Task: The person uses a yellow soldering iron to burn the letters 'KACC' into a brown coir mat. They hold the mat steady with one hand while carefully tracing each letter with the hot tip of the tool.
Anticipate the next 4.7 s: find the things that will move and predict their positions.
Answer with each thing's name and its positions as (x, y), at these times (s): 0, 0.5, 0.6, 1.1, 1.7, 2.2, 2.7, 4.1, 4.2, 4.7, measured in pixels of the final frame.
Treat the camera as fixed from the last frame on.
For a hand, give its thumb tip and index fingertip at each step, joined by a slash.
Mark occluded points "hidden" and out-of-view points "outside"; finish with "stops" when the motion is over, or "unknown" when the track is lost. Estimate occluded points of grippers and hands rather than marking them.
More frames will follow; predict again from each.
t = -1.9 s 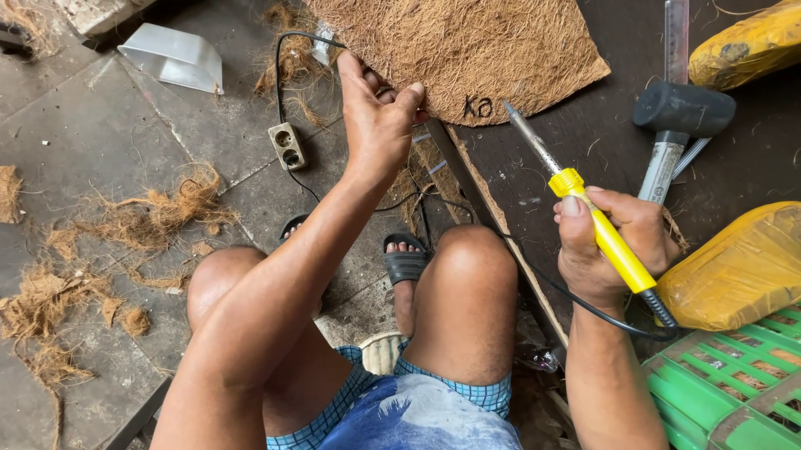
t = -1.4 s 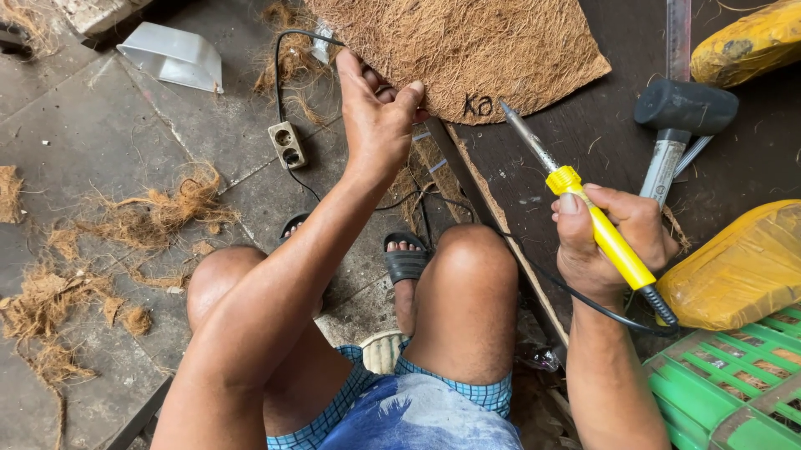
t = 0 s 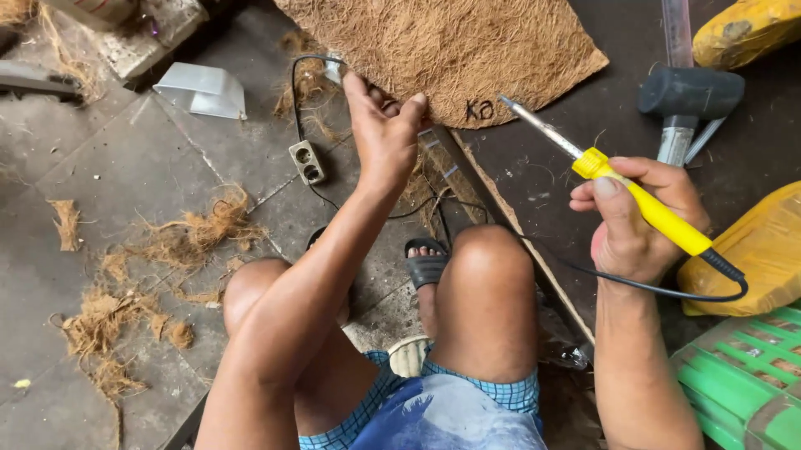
yellow soldering iron: (618, 188) (601, 197) (598, 197) (592, 197) (580, 201) (568, 205) (564, 205) (563, 208) (563, 207) (570, 206)
right hand: (610, 179)/(617, 166) (592, 177)/(606, 175) (589, 178)/(605, 175) (584, 179)/(600, 176) (566, 191)/(590, 187) (552, 195)/(576, 193) (548, 195)/(572, 193) (549, 198)/(570, 196) stops

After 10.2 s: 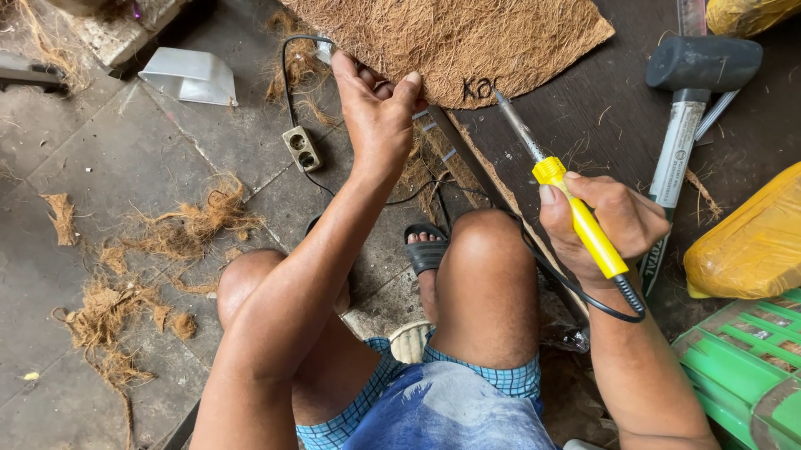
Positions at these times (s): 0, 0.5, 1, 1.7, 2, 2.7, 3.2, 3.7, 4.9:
yellow soldering iron: (567, 198) (569, 197) (571, 197) (576, 196) (576, 198) (578, 196) (581, 195) (592, 192) (608, 181)
right hand: (555, 185)/(573, 187) (558, 184)/(575, 186) (559, 186)/(577, 187) (562, 188)/(585, 185) (565, 187)/(586, 185) (568, 185)/(589, 182) (569, 185)/(590, 181) (579, 180)/(599, 174) (593, 171)/(611, 166)

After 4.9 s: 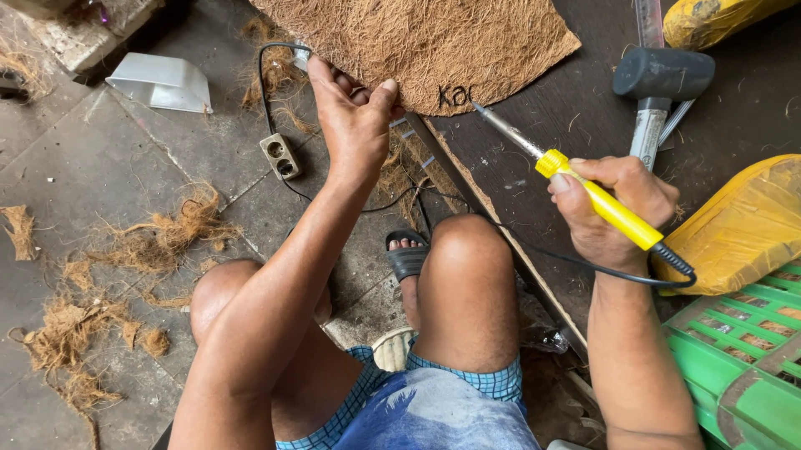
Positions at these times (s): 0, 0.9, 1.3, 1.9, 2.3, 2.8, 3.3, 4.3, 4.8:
yellow soldering iron: (578, 185) (594, 166) (600, 155) (544, 166) (545, 163) (554, 154) (562, 141) (578, 117) (584, 107)
brown coir mat: (425, 37) (426, 42) (433, 47) (434, 53) (440, 55) (443, 55) (444, 55) (455, 57) (457, 58)
left hand: (388, 81)/(347, 75) (387, 82)/(347, 74) (384, 79)/(345, 67) (353, 61)/(343, 60) (355, 60)/(354, 45) (358, 59)/(357, 52) (360, 61)/(355, 69) (368, 83)/(348, 83) (366, 86)/(343, 77)
right hand: (564, 175)/(581, 171) (581, 150)/(596, 148) (579, 139)/(595, 138) (528, 155)/(545, 148) (528, 152)/(545, 144) (534, 142)/(554, 134) (537, 134)/(559, 122) (555, 117)/(575, 99) (560, 106)/(576, 84)

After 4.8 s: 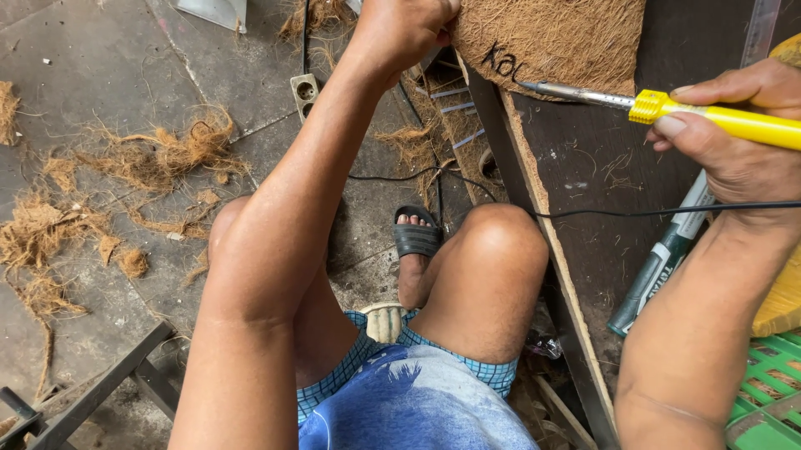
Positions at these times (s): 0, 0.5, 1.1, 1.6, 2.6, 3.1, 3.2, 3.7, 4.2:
yellow soldering iron: (688, 115) (695, 98) (699, 85) (703, 81) (718, 108) (691, 104) stops
left hand: (441, 40)/(424, 22) (437, 46)/(428, 31) (436, 47)/(431, 32) (438, 44)/(429, 31) (434, 39)/(432, 41) stops
right hand: (663, 109)/(686, 89) (670, 103)/(692, 75) (677, 94)/(697, 60) (681, 92)/(700, 57) (693, 110)/(715, 79) (662, 106)/(689, 78) stops

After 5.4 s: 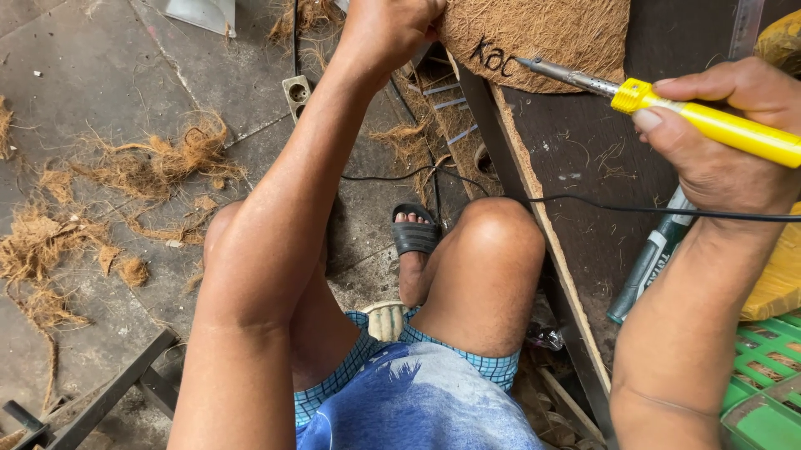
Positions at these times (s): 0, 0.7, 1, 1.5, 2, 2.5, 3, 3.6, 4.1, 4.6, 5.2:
yellow soldering iron: (671, 110) (649, 133) (639, 137) (629, 145) (623, 152) (621, 157) (622, 155) (620, 158) (756, 191) (760, 198) (773, 354)
brown coir mat: (536, 30) (537, 23) (537, 22) (537, 22) (537, 22) (536, 24) (537, 24) (537, 24) outside outside (510, 10)
left hand: (415, 37)/(419, 34) outside outside outside outside (437, 4)/outside outside outside (439, 4)/outside (448, 56)/(410, 44) (466, 98)/(442, 78)
right hand: (641, 101)/(666, 83) (627, 118)/(648, 109) (621, 122)/(640, 118) (608, 132)/(632, 127) (604, 136)/(627, 135) (603, 142)/(625, 142) (607, 141)/(625, 140) (606, 144)/(626, 144) (754, 181)/(756, 159) (799, 208)/(771, 177) (792, 348)/(791, 328)

